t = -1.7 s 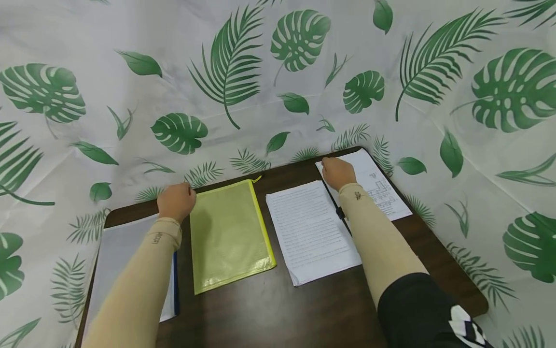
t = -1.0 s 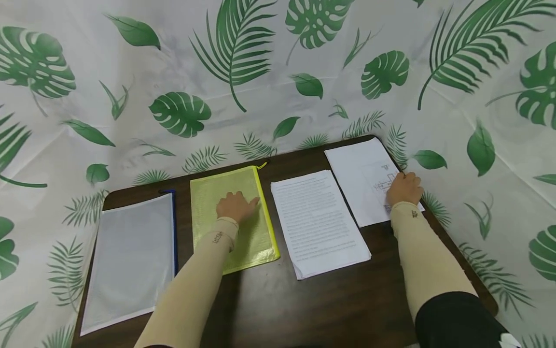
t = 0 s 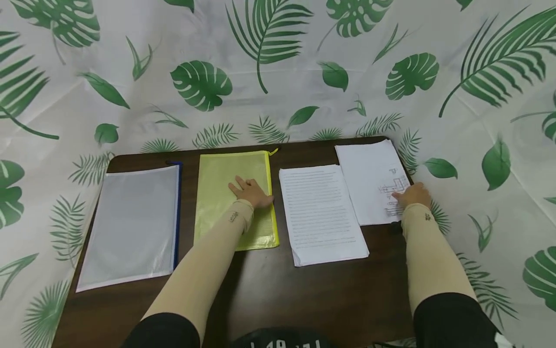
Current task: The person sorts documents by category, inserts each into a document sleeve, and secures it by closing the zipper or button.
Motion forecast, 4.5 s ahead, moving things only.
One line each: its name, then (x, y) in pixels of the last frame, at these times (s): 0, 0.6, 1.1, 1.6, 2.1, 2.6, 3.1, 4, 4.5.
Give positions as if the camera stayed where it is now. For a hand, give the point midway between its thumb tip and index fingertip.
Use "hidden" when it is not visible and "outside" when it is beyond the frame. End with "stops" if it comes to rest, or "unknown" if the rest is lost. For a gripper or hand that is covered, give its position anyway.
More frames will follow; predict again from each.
white papers with technical diagram: (374, 182) (376, 180) (379, 179) (365, 174) (349, 169) (317, 180) (302, 196) (293, 202) (291, 204)
left hand: (265, 186) (266, 187) (266, 190) (264, 192) (262, 190) (260, 190) (261, 191) (257, 191) (222, 208)

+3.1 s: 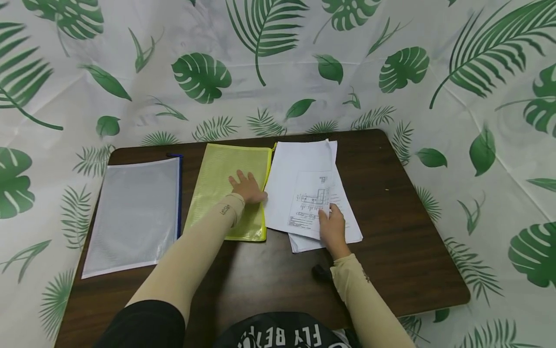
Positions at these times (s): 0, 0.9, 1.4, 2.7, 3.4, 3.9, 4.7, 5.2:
white papers with technical diagram: (300, 188) (290, 193) (287, 195) (288, 193) (285, 191) (283, 190) stops
left hand: (260, 182) (256, 182) (222, 198) (216, 212) (214, 204) stops
right hand: (324, 206) (317, 211) (318, 211) (321, 197) (317, 198) (315, 198) stops

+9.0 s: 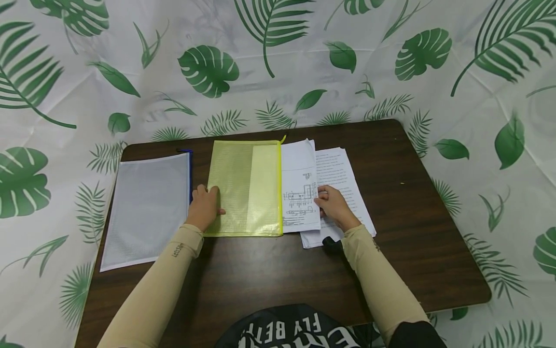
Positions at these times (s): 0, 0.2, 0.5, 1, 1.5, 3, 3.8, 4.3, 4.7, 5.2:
left hand: (224, 199) (224, 199) (224, 199) (225, 201) (228, 205) (265, 190) (279, 187) stops

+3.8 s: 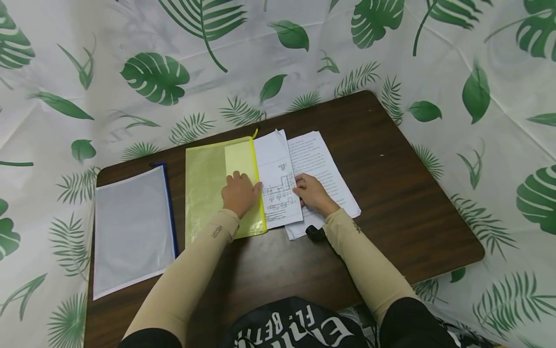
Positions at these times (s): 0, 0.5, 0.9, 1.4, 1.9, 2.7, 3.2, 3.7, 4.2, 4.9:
white papers with technical diagram: (263, 181) (263, 180) (262, 180) (262, 179) (260, 180) (257, 180) (256, 181) (253, 182) (250, 183) (246, 185)
right hand: (295, 184) (295, 184) (295, 184) (294, 184) (292, 185) (289, 180) (288, 177) (287, 179) (283, 179) (279, 181)

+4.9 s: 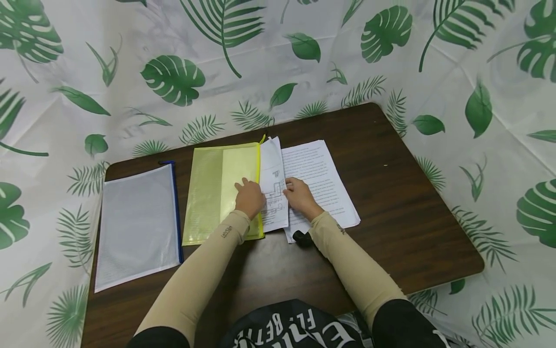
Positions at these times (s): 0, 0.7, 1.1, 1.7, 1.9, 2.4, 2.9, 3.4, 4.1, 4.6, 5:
white papers with technical diagram: (253, 187) (249, 190) (246, 192) (241, 192) (241, 193) (241, 196) (240, 197) (235, 200) (234, 201) stops
yellow zipper document sleeve: (225, 192) (222, 194) (221, 196) (221, 197) (221, 198) (220, 199) (219, 202) stops
left hand: (260, 190) (260, 193) (260, 195) (259, 195) (258, 196) (257, 202) stops
right hand: (286, 185) (282, 187) (279, 188) (276, 187) (275, 187) (277, 186) (276, 188) (272, 189) (271, 193) stops

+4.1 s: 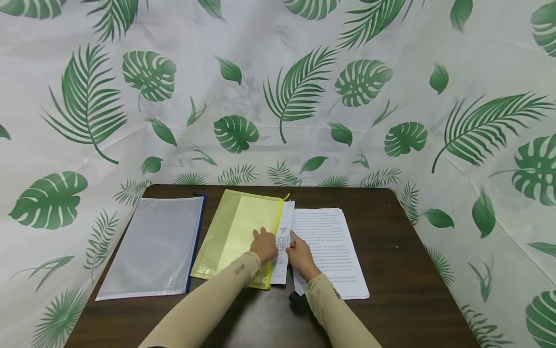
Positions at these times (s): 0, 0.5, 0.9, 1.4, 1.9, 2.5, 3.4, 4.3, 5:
white papers with technical diagram: (256, 239) (255, 239) (252, 238) (252, 238) (250, 237) (250, 237) (245, 237) stops
right hand: (291, 239) (290, 240) (288, 241) (288, 243) (285, 242) (285, 243) (280, 244) stops

